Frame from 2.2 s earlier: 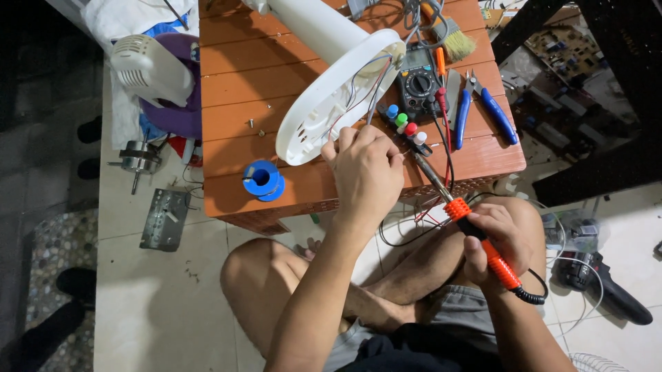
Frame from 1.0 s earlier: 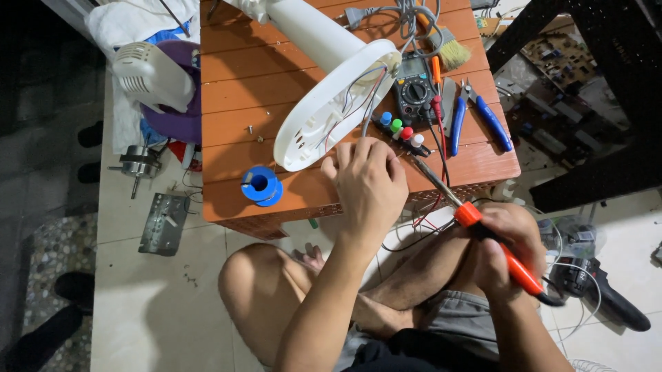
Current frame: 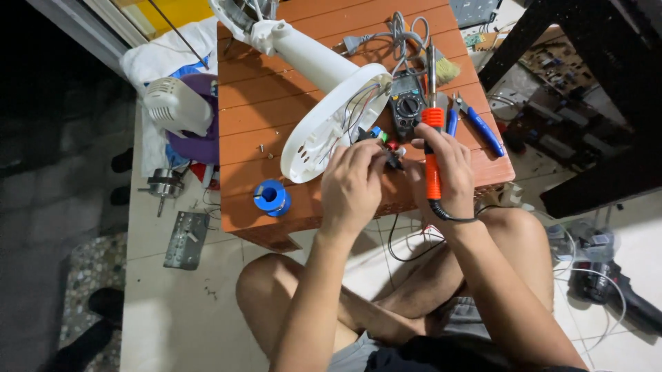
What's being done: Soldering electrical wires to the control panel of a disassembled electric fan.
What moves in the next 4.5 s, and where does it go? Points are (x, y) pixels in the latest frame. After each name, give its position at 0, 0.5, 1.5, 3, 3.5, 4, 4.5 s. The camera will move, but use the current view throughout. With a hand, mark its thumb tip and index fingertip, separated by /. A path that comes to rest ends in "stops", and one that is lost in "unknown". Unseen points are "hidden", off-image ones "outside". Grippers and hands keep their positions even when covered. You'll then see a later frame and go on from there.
orange soldering iron: (432, 134) (468, 165) (478, 195) (472, 194) (472, 196) stops
left hand: (387, 155)/(385, 154) (388, 159)/(388, 154) (380, 161)/(387, 157) (376, 164)/(385, 161) (380, 162)/(384, 159) (376, 163)/(381, 159) (374, 162)/(382, 162)
right hand: (410, 160)/(419, 126) (443, 180)/(454, 158) (486, 196)/(474, 186) (490, 195)/(478, 187) (489, 197)/(479, 188) (488, 199)/(476, 190) (486, 203)/(476, 193)

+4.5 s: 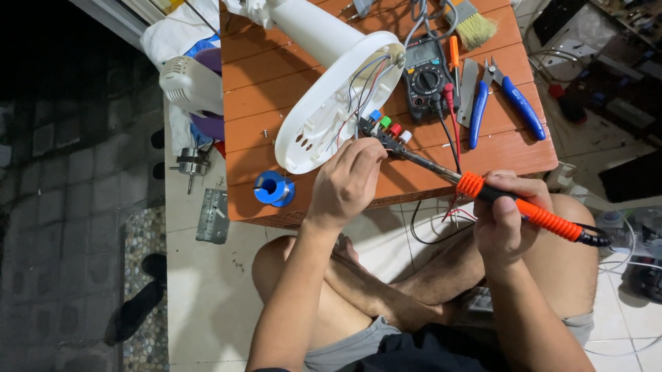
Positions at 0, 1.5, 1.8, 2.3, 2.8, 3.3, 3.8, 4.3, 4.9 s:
left hand: (377, 150)/(384, 152) (371, 154)/(376, 160) (372, 153)/(376, 158) (371, 154)/(376, 159) (370, 156)/(377, 161) stops

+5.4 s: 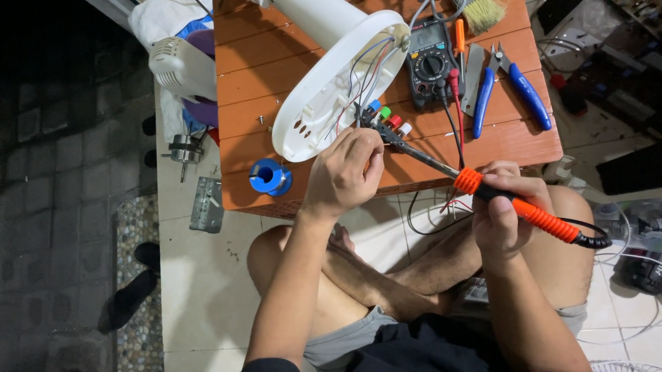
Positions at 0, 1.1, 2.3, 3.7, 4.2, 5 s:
right hand: (502, 201)/(494, 185) (488, 203)/(481, 183) (491, 203)/(487, 185) (483, 211)/(473, 192) stops

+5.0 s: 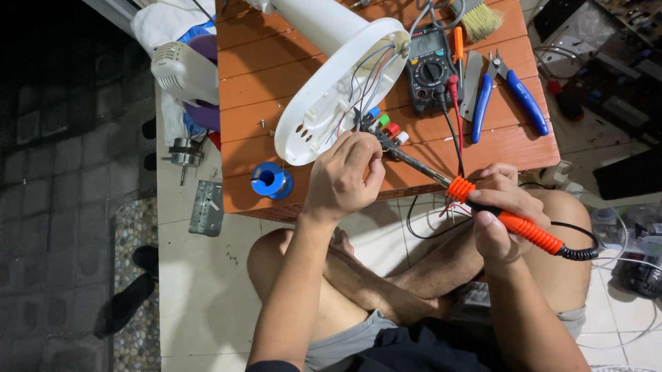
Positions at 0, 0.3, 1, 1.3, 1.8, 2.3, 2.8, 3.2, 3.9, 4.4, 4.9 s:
orange soldering iron: (477, 199) (476, 199) (474, 199) (475, 200) (475, 200) (476, 201) (474, 203) (475, 202) (467, 212) stops
right hand: (482, 214)/(471, 197) (481, 214)/(471, 197) (481, 212)/(469, 196) (482, 212)/(470, 196) (482, 213)/(470, 197) (482, 214)/(470, 199) (480, 215)/(468, 199) (480, 215)/(468, 199) (470, 225)/(458, 211) stops

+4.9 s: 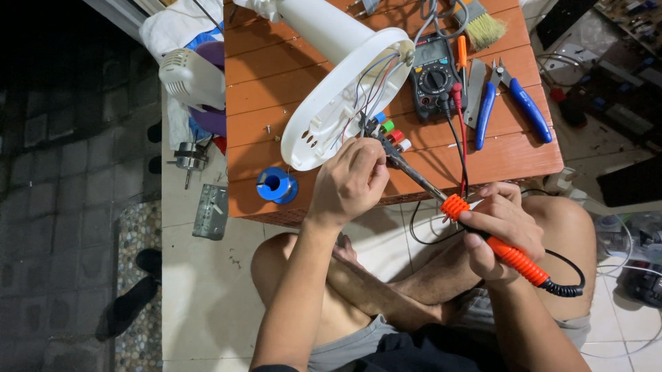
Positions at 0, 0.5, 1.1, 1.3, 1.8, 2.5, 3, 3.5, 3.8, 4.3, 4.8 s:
orange soldering iron: (470, 220) (469, 220) (470, 217) (470, 217) (471, 216) (488, 217) (518, 197) (494, 168) (490, 171) (489, 173) (505, 186)
right hand: (470, 234)/(462, 216) (471, 232)/(461, 217) (473, 230)/(463, 216) (474, 229)/(464, 215) (474, 230)/(464, 214) (495, 231)/(485, 213) (510, 228)/(524, 198) (461, 193)/(481, 169) (458, 193)/(476, 172) (455, 192)/(471, 175) (448, 189)/(479, 177)

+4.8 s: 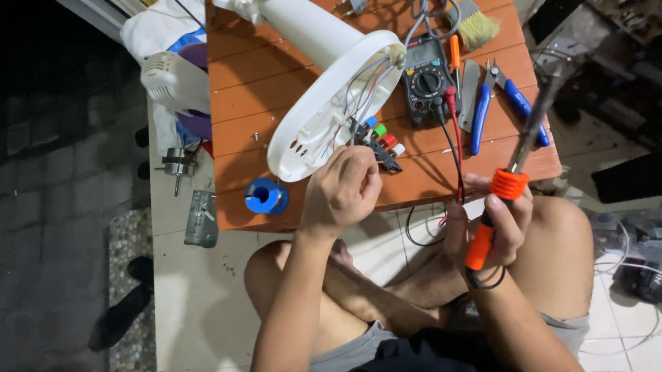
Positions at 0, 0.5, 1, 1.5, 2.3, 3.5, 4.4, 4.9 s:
orange soldering iron: (504, 194) (424, 145) (428, 155) (444, 170) (448, 173) (190, 242) (218, 244) (218, 244)
switch panel with colored buttons: (375, 145) (377, 145) (381, 147) (386, 149) (388, 153) (397, 152) stops
left hand: (371, 163)/(375, 174) (368, 165)/(370, 176) (377, 170)/(385, 166) (377, 170)/(375, 167) (372, 166)/(372, 166) (197, 240)/(212, 243) (248, 291)/(251, 284) unknown
right hand: (445, 197)/(476, 184) (398, 172)/(410, 143) (403, 174)/(414, 150) (404, 180)/(428, 180) (401, 186)/(435, 184) (424, 278)/(413, 263) (366, 301)/(360, 275) outside/(238, 348)

